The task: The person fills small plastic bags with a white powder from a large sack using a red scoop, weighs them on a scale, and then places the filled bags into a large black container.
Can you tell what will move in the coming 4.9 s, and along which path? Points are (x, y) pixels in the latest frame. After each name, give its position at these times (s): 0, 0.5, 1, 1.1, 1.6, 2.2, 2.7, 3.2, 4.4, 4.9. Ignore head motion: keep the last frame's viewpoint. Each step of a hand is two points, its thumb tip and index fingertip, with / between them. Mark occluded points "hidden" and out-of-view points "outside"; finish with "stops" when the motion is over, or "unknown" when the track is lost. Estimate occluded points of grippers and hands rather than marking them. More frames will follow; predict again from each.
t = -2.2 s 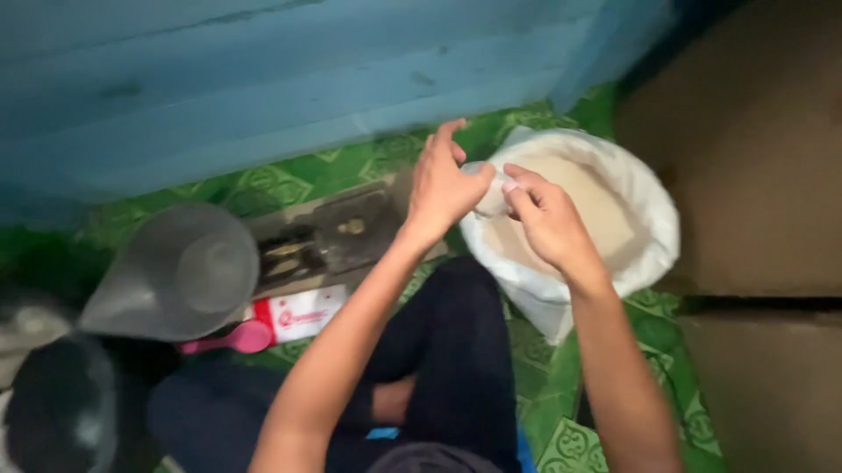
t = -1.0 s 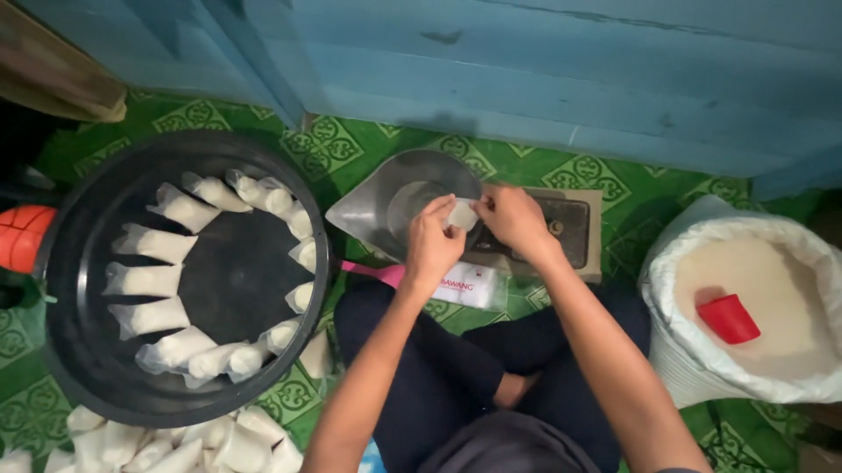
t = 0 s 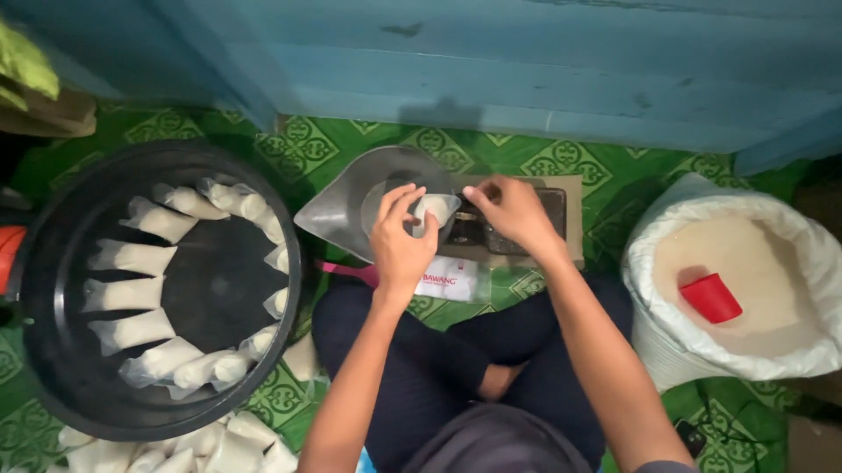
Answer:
red plastic scoop cup: (710, 298) (710, 298) (710, 298) (710, 298) (707, 290) (688, 287) (718, 287) (730, 278) (486, 190) (461, 192)
left hand: (426, 216)/(424, 191) (707, 286)/(707, 267) (807, 266)/(802, 265) outside (682, 288)/(698, 255) (541, 350)/(545, 337) (494, 345)/(496, 328) (474, 331)/(476, 314) (412, 321)/(410, 315) (411, 322)/(409, 313)
right hand: (465, 191)/(475, 197) (685, 267)/(675, 258) (741, 271)/(800, 249) (806, 260)/(786, 256) (716, 279)/(759, 281) (687, 285)/(720, 282) (738, 284)/(748, 274) (767, 282)/(763, 273) (468, 211)/(484, 164) (434, 214)/(467, 166)

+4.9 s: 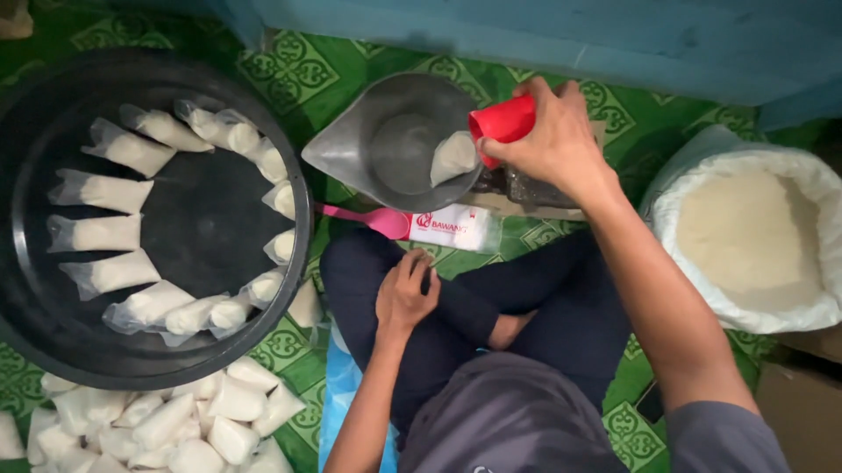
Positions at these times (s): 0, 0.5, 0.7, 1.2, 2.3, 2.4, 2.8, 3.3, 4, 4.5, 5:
red plastic scoop cup: (504, 126) (488, 124) (485, 126) (483, 127) (509, 131) (510, 131) (507, 132) (500, 134) (482, 133) (483, 133) (496, 136)
right hand: (481, 149)/(520, 93) (469, 149)/(509, 92) (468, 151)/(510, 91) (465, 151)/(508, 91) (502, 134)/(528, 105) (500, 134)/(529, 105) (494, 140)/(530, 102) (481, 145)/(525, 102) (460, 148)/(509, 97) (463, 146)/(511, 99) (487, 143)/(520, 109)

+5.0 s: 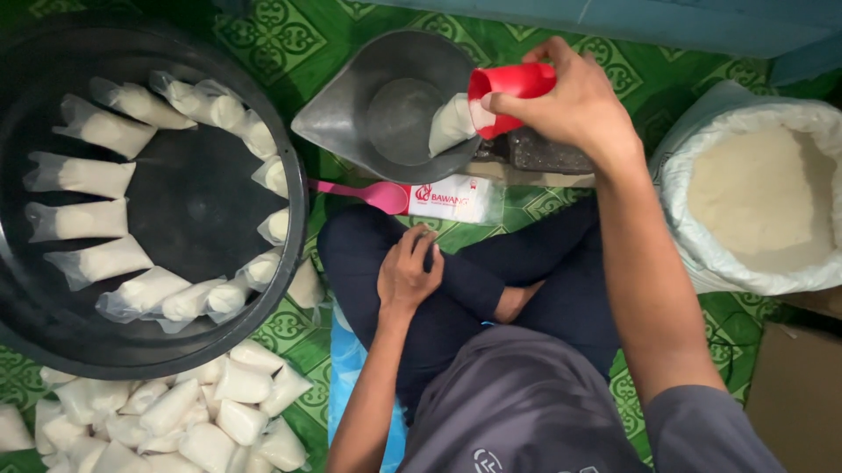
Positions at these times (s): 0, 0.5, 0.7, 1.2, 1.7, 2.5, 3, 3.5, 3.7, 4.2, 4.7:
left hand: (433, 246)/(434, 234) (434, 245)/(434, 236) (437, 244)/(435, 229) (432, 227)/(431, 209) stops
right hand: (494, 106)/(529, 67) (502, 102)/(534, 73) (505, 98)/(534, 71) (504, 96)/(529, 76) (502, 97)/(528, 76) (479, 107)/(525, 61) (467, 108)/(521, 57) (485, 101)/(526, 67) (500, 98)/(533, 71) stops

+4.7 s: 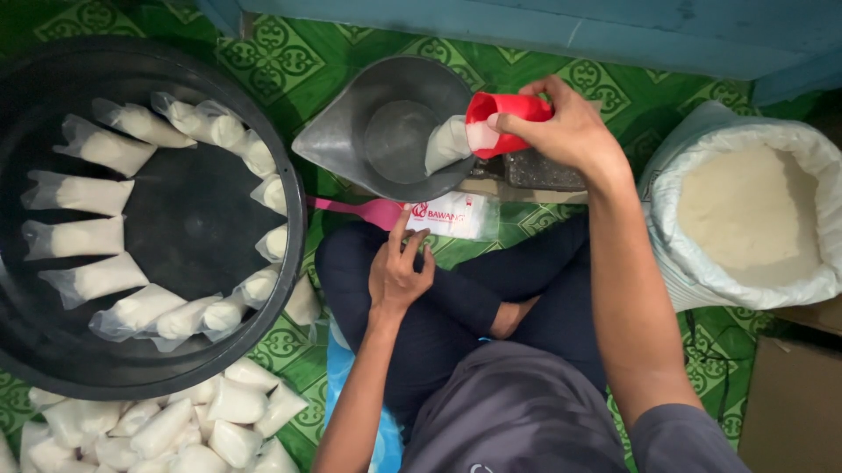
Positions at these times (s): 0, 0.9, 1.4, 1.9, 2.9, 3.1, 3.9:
right hand: (497, 120)/(522, 104) (498, 120)/(520, 104) (501, 119)/(523, 103) (500, 118)/(524, 103) (473, 128)/(520, 90) stops

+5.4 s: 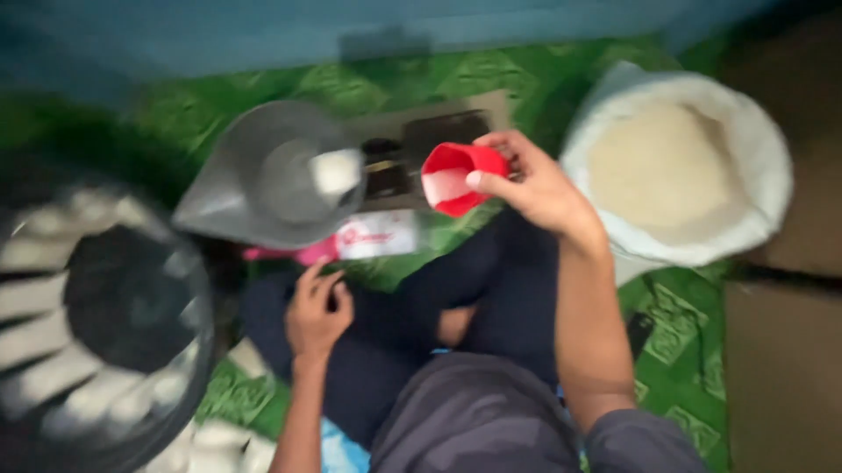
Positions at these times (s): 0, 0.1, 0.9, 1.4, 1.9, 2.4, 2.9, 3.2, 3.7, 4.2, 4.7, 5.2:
small plastic bag of white powder: (335, 172) (335, 172) (335, 172) (335, 172) (335, 172) (342, 170) (348, 161) (347, 160) (264, 157) (250, 196) (170, 266) (138, 265)
red plastic scoop cup: (463, 177) (517, 181) (685, 125) (631, 152) stops
left hand: (337, 284)/(340, 278) (342, 283)/(344, 276) (402, 282)/(404, 270) (441, 279)/(446, 264) (360, 212)/(350, 191) (339, 203)/(340, 196) (337, 191)/(337, 193) (329, 190)/(324, 191) (191, 189)/(176, 195) (192, 227)/(162, 211) (69, 315)/(65, 321) (71, 296)/(82, 290)
right hand: (472, 180)/(480, 144) (533, 186)/(542, 149) (714, 111)/(707, 112) (625, 187)/(670, 136) (421, 176)/(416, 151) (332, 153)/(346, 147) (342, 145)/(355, 139) (356, 135)/(361, 139) (243, 157)/(264, 157) (152, 229)/(183, 232) (245, 268)/(250, 249) (428, 244)/(438, 247)

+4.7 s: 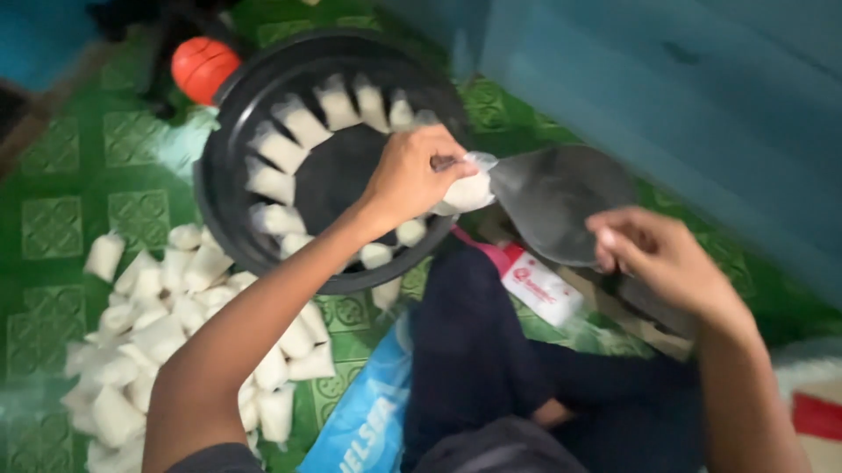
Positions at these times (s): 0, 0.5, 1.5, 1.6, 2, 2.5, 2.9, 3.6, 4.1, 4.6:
small plastic bag of white powder: (467, 185) (373, 161) (353, 116) (347, 112) stops
empty clear plastic bag: hidden hidden hidden hidden hidden (581, 330) (637, 372) (685, 400) (721, 425) (717, 425)
left hand: (474, 167)/(465, 167) (355, 145)/(362, 147) (375, 98)/(364, 73) (413, 126)/(405, 110) (536, 363)/(544, 356) (570, 371)/(578, 359) (646, 380)/(653, 315) (690, 391)/(659, 386) (642, 363)/(624, 335) (724, 423)/(714, 407)
right hand: (603, 236)/(590, 226) (579, 330)/(577, 339) (550, 311)/(549, 325) (560, 308)/(557, 309) (569, 333)/(567, 329) (584, 326)/(584, 325) (655, 369)/(654, 364) (728, 405)/(723, 405) (778, 430)/(774, 435) (743, 420)/(746, 417)

